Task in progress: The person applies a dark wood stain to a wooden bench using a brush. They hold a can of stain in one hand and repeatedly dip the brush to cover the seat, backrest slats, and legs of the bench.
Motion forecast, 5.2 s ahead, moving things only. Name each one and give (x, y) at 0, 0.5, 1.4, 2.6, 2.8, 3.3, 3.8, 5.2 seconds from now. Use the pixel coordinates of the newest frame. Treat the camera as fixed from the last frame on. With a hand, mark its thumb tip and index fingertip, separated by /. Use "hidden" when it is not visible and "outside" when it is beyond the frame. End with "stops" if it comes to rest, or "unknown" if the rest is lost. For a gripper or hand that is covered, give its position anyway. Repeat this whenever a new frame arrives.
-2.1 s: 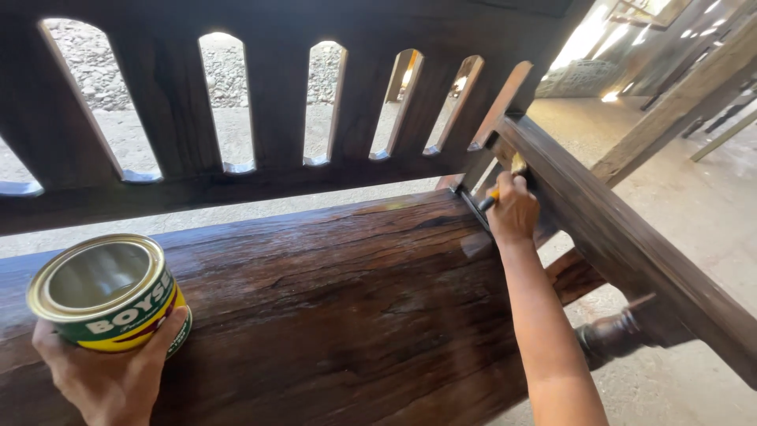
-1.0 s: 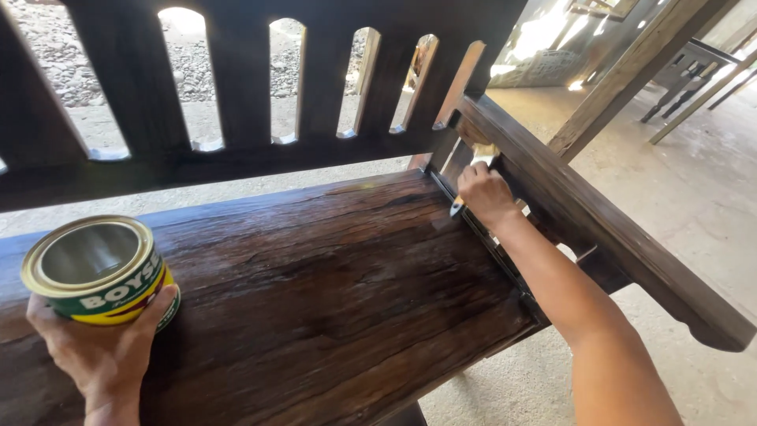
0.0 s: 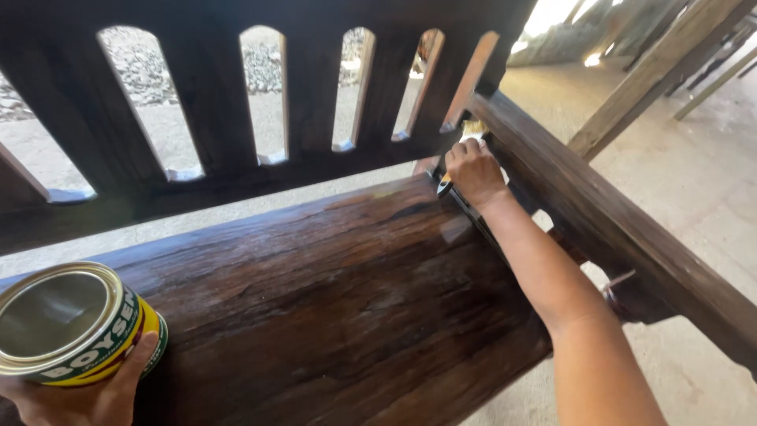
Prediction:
green and yellow stain can: (78, 328) (75, 330) (106, 326) (95, 338) (97, 332) (89, 339) (99, 339) (77, 353)
paintbrush with yellow handle: (459, 159) (515, 216) (565, 230) (525, 187) (500, 170) (456, 134) (500, 181) (449, 285)
left hand: (150, 340)/(35, 311) (146, 346)/(56, 315) (138, 344)/(106, 338) (135, 355)/(96, 341) (138, 354)/(101, 345) (133, 367)/(110, 359) (135, 357)/(113, 354) (124, 359)/(65, 357)
right hand: (460, 163)/(460, 160) (516, 219)/(516, 218) (584, 249)/(576, 234) (527, 198)/(526, 188) (501, 178)/(500, 169) (469, 145)/(465, 143) (503, 171)/(502, 174) (433, 289)/(440, 286)

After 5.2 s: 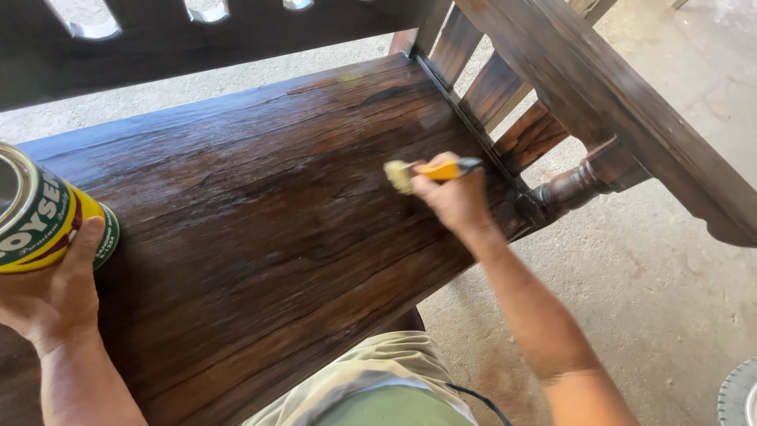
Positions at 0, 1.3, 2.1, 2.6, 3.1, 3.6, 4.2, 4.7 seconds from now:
green and yellow stain can: (45, 213) (29, 206) (17, 203) outside outside outside stops
paintbrush with yellow handle: (433, 172) (492, 149) (473, 128) (363, 177) (373, 172) (402, 156) stops
left hand: (100, 224)/(32, 217) (96, 225)/(4, 219) (107, 236)/outside (97, 228)/outside (94, 237)/outside (95, 232)/outside (93, 229)/outside (95, 223)/outside
right hand: (417, 175)/(424, 173) (478, 141)/(481, 148) (458, 127)/(466, 131) (352, 174)/(364, 174) (370, 172)/(368, 166) (380, 160)/(389, 165) (385, 161)/(393, 157) (390, 164)/(392, 157)

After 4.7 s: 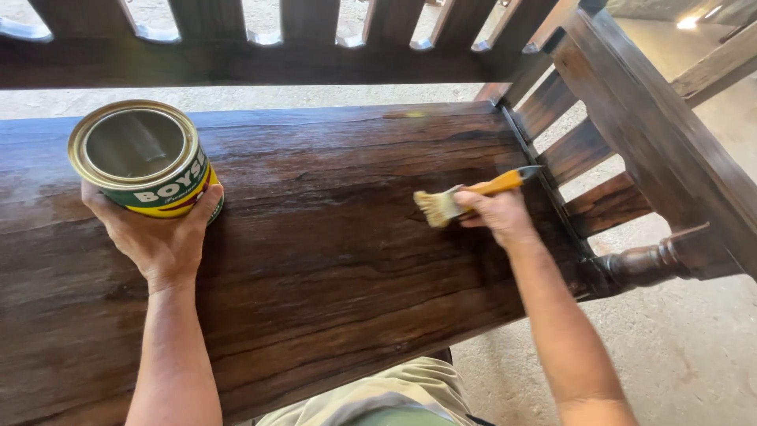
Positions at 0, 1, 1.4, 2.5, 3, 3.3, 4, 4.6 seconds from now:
green and yellow stain can: (147, 163) (156, 176) (160, 167) (173, 174) (174, 176) (172, 175) (158, 173) (167, 172)
paintbrush with yellow handle: (473, 193) (388, 113) (482, 112) (444, 105) (457, 107) (441, 104) (477, 132) (413, 140)
left hand: (215, 194)/(101, 172) (223, 207)/(116, 180) (223, 202)/(119, 175) (220, 202)/(170, 178) (221, 202)/(175, 179) (222, 202)/(165, 181) (217, 209)/(137, 190) (193, 197)/(150, 173)
right hand: (460, 194)/(461, 189) (387, 130)/(383, 118) (473, 125)/(477, 115) (441, 118)/(444, 104) (450, 119)/(458, 103) (432, 120)/(443, 109) (468, 131)/(469, 132) (407, 141)/(410, 140)

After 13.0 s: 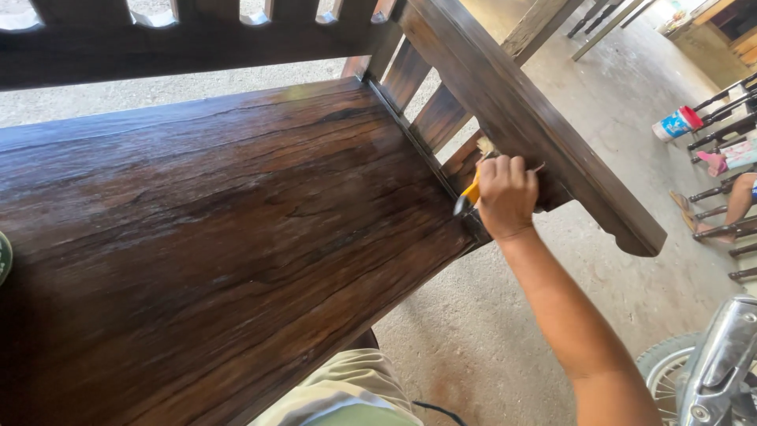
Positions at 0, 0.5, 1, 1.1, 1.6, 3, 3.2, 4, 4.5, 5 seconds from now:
green and yellow stain can: hidden hidden (0, 258) (3, 259) (6, 258) outside outside outside outside (82, 219)
paintbrush with yellow handle: (475, 180) (457, 186) (467, 179) (474, 186) (452, 172) (428, 145) (459, 105) (423, 155) (344, 109) (295, 172)
right hand: (479, 166)/(488, 175) (458, 173)/(467, 183) (472, 166)/(476, 168) (477, 171)/(483, 174) (447, 167)/(459, 170) (425, 144)/(439, 139) (436, 111)/(448, 114) (430, 146)/(430, 140) (315, 107)/(322, 106) (279, 164)/(277, 147)

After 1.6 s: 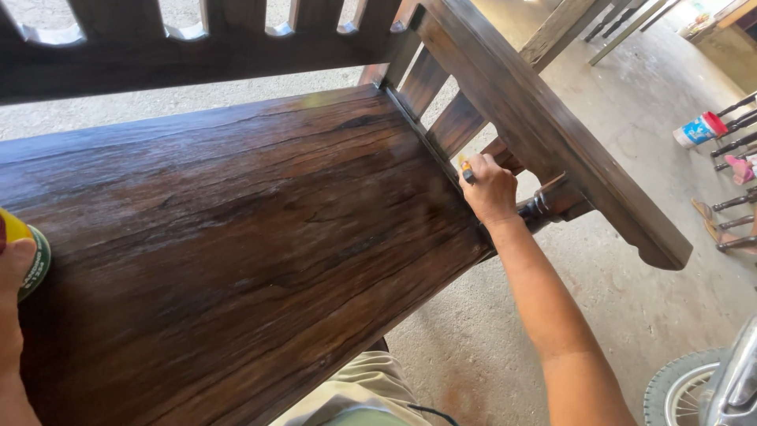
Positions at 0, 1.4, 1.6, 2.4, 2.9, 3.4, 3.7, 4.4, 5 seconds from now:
green and yellow stain can: (21, 253) outside outside outside outside (97, 216) (119, 216) (113, 211) (116, 224)
paintbrush with yellow handle: (468, 169) (443, 142) (476, 100) (438, 152) (362, 103) (318, 170) (209, 217) (177, 181) (130, 162)
left hand: (29, 252)/(11, 246) (55, 246)/(12, 232) (55, 251)/(17, 240) (73, 248)/(3, 237) (7, 235)/outside (137, 237)/outside (161, 249)/(1, 191) (159, 249)/(8, 186) (166, 257)/(47, 190)
right hand: (463, 164)/(475, 167) (439, 140)/(455, 136) (452, 106)/(464, 109) (445, 143)/(446, 136) (332, 101)/(338, 101) (301, 161)/(300, 143) (147, 236)/(147, 208) (144, 222)/(130, 191) (137, 192)/(157, 184)

